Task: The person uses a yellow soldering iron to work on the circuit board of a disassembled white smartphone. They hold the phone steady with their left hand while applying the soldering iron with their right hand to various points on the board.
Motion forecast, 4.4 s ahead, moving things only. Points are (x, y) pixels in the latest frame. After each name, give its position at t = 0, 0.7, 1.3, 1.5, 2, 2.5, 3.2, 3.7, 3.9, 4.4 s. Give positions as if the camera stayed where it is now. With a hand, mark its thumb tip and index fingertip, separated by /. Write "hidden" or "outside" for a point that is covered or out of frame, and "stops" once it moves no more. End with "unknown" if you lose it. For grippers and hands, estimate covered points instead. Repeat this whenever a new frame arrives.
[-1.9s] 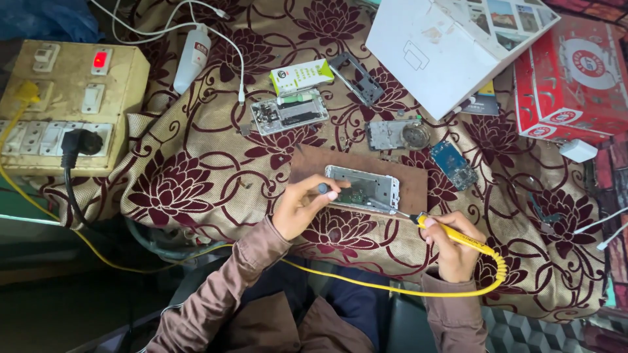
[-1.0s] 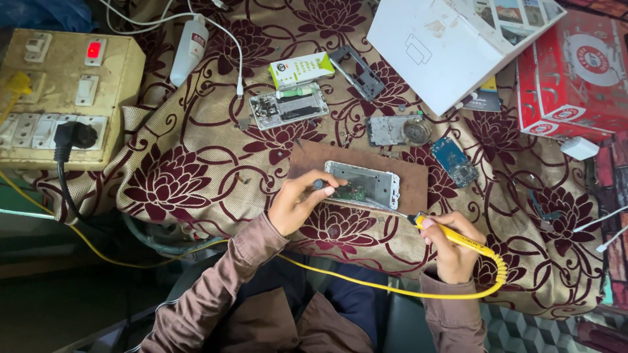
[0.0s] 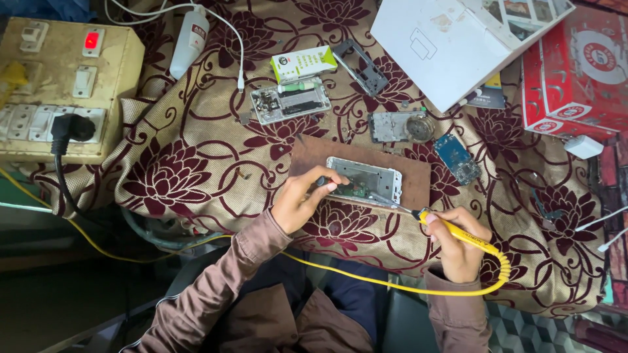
yellow soldering iron: (439, 223) (440, 218) (436, 216) (435, 216) (434, 216) (427, 219) (435, 214) (455, 158) (450, 160) (447, 158)
small round metal flux tin: (420, 127) (420, 127) (420, 127) (420, 127) (420, 127) (420, 127) (420, 127) (420, 127) (412, 136) (398, 133)
right hand: (433, 218)/(434, 222) (435, 213)/(433, 219) (429, 209)/(430, 215) (428, 209)/(430, 215) (425, 209)/(428, 217) (419, 213)/(423, 215) (432, 207)/(433, 214) (449, 149)/(453, 156) (445, 151)/(449, 158) (439, 151)/(443, 158)

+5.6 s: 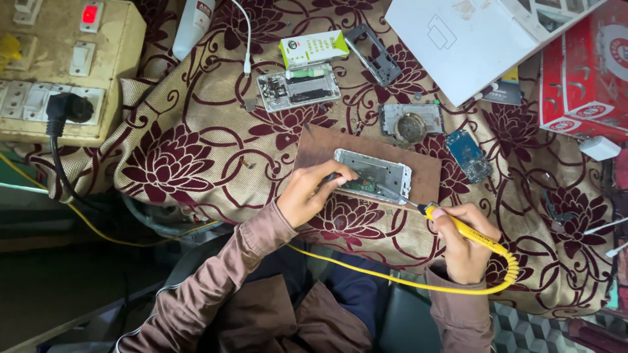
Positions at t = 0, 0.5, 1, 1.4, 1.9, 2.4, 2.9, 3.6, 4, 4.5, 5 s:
left hand: (343, 180)/(350, 174) (343, 179)/(350, 175) (343, 179)/(351, 173) (339, 176)/(336, 168) (341, 175)/(345, 168) (340, 174)/(344, 167) (340, 175)/(344, 167) (344, 176)/(349, 169) (345, 174)/(351, 166) (341, 178)/(346, 170) (333, 174)/(339, 165)
right hand: (439, 213)/(440, 215) (437, 211)/(438, 215) (437, 213)/(438, 213) (435, 213)/(438, 215) (440, 211)/(442, 216) (446, 215)/(447, 219) (439, 220)/(440, 221) (428, 217)/(432, 219) (428, 217)/(432, 218) (436, 214)/(440, 218) (436, 214)/(440, 217)

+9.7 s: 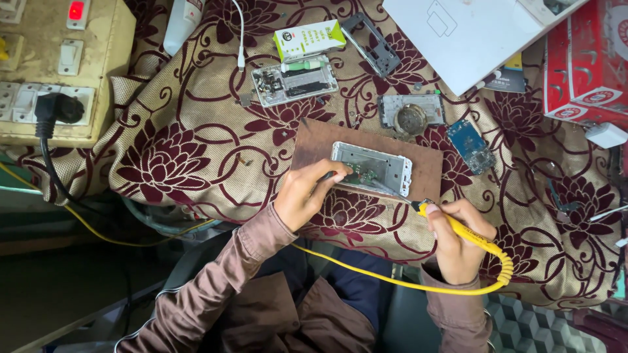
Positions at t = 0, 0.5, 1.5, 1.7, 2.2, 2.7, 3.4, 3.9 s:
yellow soldering iron: (438, 216) (440, 213) (443, 207) (442, 206) (440, 208) (451, 209) (440, 208) (438, 210)
right hand: (433, 207)/(435, 219) (434, 206)/(437, 212) (436, 199)/(438, 211) (434, 199)/(438, 211) (434, 199)/(436, 213) (446, 199)/(447, 210) (436, 199)/(438, 211) (430, 202)/(432, 207)

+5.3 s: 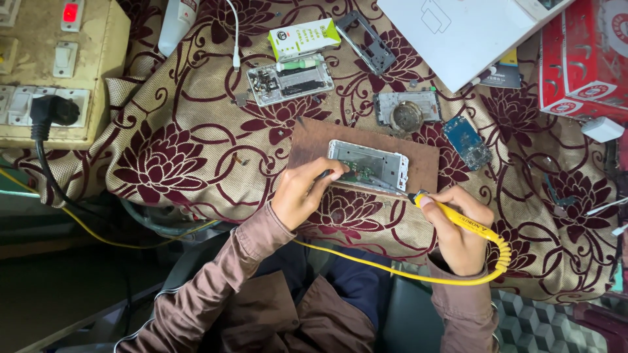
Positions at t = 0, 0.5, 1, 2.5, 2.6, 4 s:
yellow soldering iron: (435, 207) (435, 204) (448, 208) (447, 208) stops
left hand: (332, 175)/(338, 168) (331, 174)/(336, 167) (333, 175)/(338, 168) (334, 172)/(321, 158) (333, 172)/(321, 160) (339, 178)/(323, 170)
right hand: (426, 201)/(429, 205) (429, 195)/(432, 209) (442, 198)/(446, 212) (438, 198)/(445, 215) (437, 198)/(445, 215) (435, 201)/(439, 213)

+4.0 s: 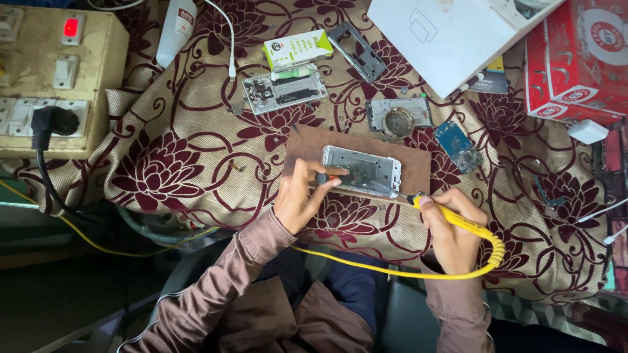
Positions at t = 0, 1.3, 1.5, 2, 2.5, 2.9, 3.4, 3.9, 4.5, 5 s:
yellow soldering iron: (433, 208) (429, 209) (429, 209) (426, 208) (424, 205) (428, 203) (424, 202) (427, 202) (424, 204) (420, 204)
right hand: (425, 198)/(429, 211) (422, 200)/(426, 211) (422, 200)/(426, 211) (419, 199)/(423, 209) (415, 197)/(420, 204) (421, 193)/(425, 208) (416, 197)/(419, 202) (418, 194)/(422, 206) (415, 195)/(419, 204) (410, 202)/(416, 203)

